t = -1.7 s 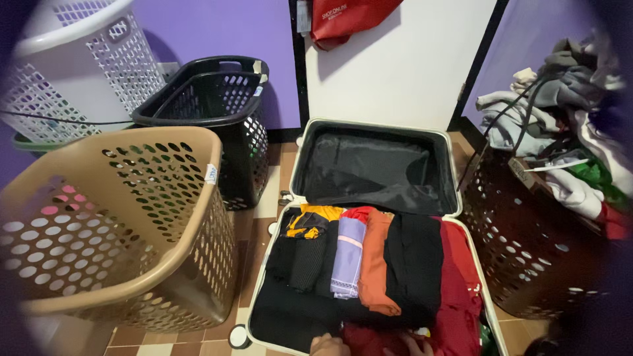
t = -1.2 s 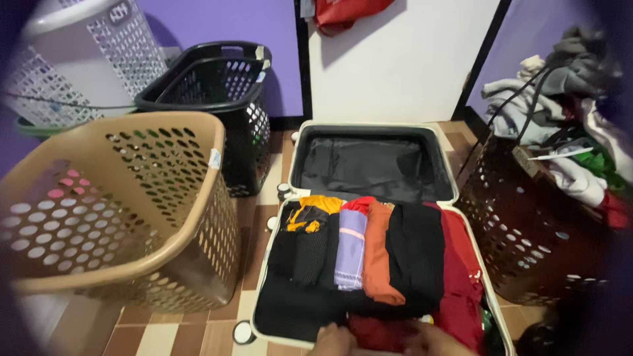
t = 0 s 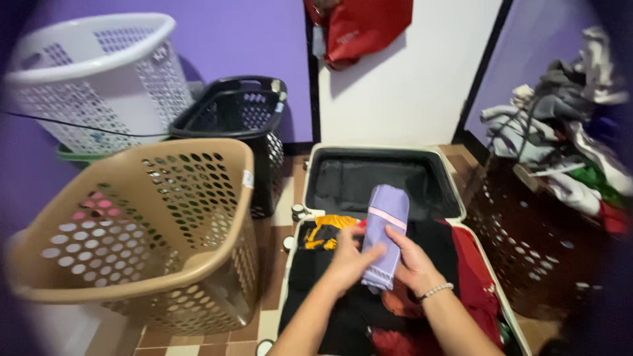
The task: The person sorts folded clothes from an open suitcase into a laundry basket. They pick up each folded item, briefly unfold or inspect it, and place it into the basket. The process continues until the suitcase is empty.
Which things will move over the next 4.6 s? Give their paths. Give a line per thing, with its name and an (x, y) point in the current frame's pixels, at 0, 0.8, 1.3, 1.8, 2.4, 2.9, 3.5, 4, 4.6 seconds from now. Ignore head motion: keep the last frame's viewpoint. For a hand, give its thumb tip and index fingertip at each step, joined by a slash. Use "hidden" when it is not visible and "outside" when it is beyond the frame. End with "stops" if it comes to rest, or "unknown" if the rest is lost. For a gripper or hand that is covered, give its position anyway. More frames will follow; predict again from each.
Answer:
lavender plaid shorts: (384, 235) (290, 216) (245, 206) (134, 201) (156, 292) stops
plain black garment: (435, 247) (435, 247) (435, 247) (435, 247) (435, 247) (435, 247) (423, 260) (381, 273) (373, 297)
left hand: (379, 250)/(360, 233) (270, 194)/(283, 182) (204, 175)/(203, 152) (97, 205)/(125, 177) (164, 188)/(162, 167) (342, 253)/(343, 239) (382, 271)/(386, 277) (378, 260)/(359, 240) (349, 270)/(320, 252)
right hand: (388, 228)/(374, 228) (342, 197)/(323, 189) (295, 197)/(284, 191) (202, 183)/(214, 150) (259, 196)/(260, 179) (406, 300)/(440, 278) (442, 272)/(434, 259) (399, 290)/(413, 259) (393, 289)/(381, 278)

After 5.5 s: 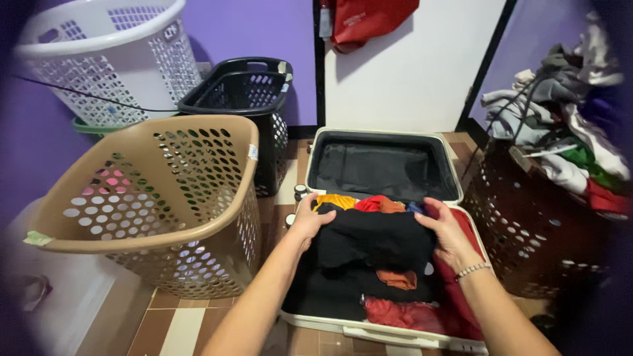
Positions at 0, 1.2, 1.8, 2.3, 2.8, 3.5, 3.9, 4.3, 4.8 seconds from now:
plain black garment: (374, 240) (208, 117) (168, 197) (193, 226) stops
orange buttoned shorts: (398, 278) (398, 278) (398, 278) (398, 278) (389, 235) (381, 239) (407, 250) (379, 256) (393, 256)
left hand: (336, 215)/(324, 198) (191, 102)/(162, 67) (142, 180)/(154, 159) (145, 159)/(149, 142) (337, 224)/(346, 218) (363, 238)/(383, 242) (384, 244)/(365, 228) (348, 235)/(367, 231) (349, 235)/(352, 235)
right hand: (416, 219)/(421, 200) (195, 163)/(177, 120) (174, 223)/(184, 221) (282, 203)/(285, 193) (383, 285)/(404, 261) (404, 253)/(401, 239) (402, 251)/(406, 237) (384, 255)/(394, 237) (385, 239)/(382, 227)

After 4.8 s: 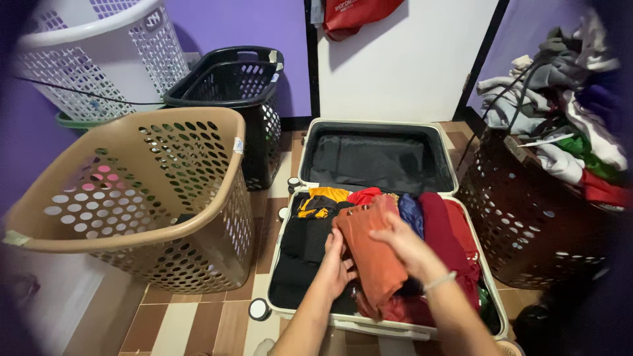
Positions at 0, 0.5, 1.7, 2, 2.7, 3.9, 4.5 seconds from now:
orange buttoned shorts: (372, 252) (404, 240) (358, 218) (364, 226) (355, 250) (204, 129) (146, 184)
left hand: (336, 229)/(341, 228) (347, 224)/(361, 212) (367, 194)/(365, 179) (351, 181)/(351, 175) (305, 247)/(312, 238) (165, 109)/(193, 76) (132, 168)/(148, 144)
right hand: (373, 233)/(370, 221) (413, 214)/(399, 201) (403, 234)/(380, 238) (427, 226)/(411, 221) (387, 275)/(388, 266) (271, 176)/(266, 168) (185, 192)/(188, 187)

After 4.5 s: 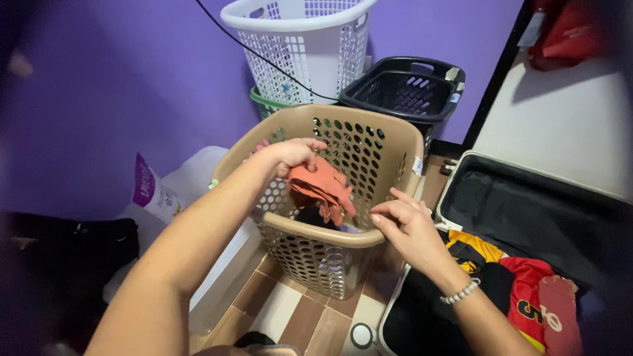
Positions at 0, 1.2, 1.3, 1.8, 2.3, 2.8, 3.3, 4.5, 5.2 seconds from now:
orange buttoned shorts: (321, 188) (334, 236) (334, 236) (334, 236) (334, 236) (334, 236) (334, 236) hidden hidden
black ribbed shorts: hidden (467, 304) (472, 301) (547, 351) outside (523, 320) (439, 157) hidden (351, 231)
left hand: (313, 169)/(328, 148) (467, 262)/(470, 259) (471, 295)/(462, 271) (525, 309)/(515, 294) (516, 286)/(508, 264) (552, 260)/(507, 249) (431, 123)/(435, 126) (441, 194)/(451, 178) outside
right hand: (375, 219)/(375, 213) (480, 316)/(478, 300) (503, 301)/(506, 293) (607, 340)/(585, 338) outside/(547, 339) (555, 322)/(537, 281) (538, 264)/(531, 255) outside outside

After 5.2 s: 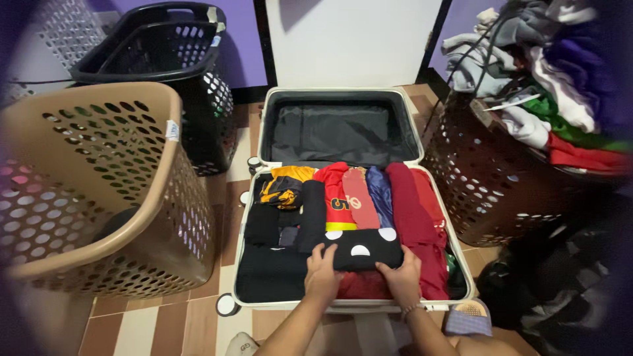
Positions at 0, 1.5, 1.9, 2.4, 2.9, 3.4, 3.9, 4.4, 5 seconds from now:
black polka-dot garment: (361, 249) (372, 232) (357, 235) (338, 236) (339, 238) (332, 219) (320, 219) (323, 224) (337, 225)
left hand: (343, 276)/(335, 246) (355, 248)/(346, 220) (318, 185)/(325, 162) (338, 264)/(321, 263) (336, 296)/(337, 248) (347, 289)/(332, 269) (349, 276)/(335, 271) (369, 293)/(363, 275) (363, 280)/(350, 248)
right hand: (378, 265)/(401, 246) (376, 219)/(374, 210) (412, 212)/(401, 195) (376, 254)/(393, 240) (407, 281)/(403, 275) (359, 162)/(351, 162) (367, 252)/(377, 256) (378, 252)/(371, 240) (374, 213)/(383, 199)

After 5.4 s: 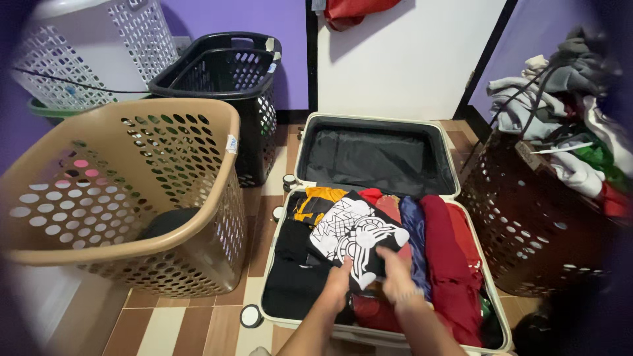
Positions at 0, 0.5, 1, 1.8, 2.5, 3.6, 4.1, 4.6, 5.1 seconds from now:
black polka-dot garment: (358, 237) (364, 221) (247, 151) (129, 174) (76, 161) outside outside hidden hidden
maroon rolled garment: (442, 240) (442, 240) (442, 240) (442, 240) (442, 240) (442, 240) (442, 240) (442, 240) (454, 225)
left hand: (347, 257)/(353, 265) (320, 203)/(331, 217) (225, 121)/(234, 122) (102, 162)/(108, 161) (68, 148)/(77, 135) outside outside (284, 230)/(298, 204) (385, 246)/(384, 243)
right hand: (377, 247)/(376, 240) (364, 226)/(365, 199) (284, 200)/(261, 139) (293, 238)/(290, 200) (136, 196)/(90, 138) (94, 222)/(68, 175) (308, 225)/(312, 204) (415, 273)/(436, 258) (453, 244)/(459, 220)

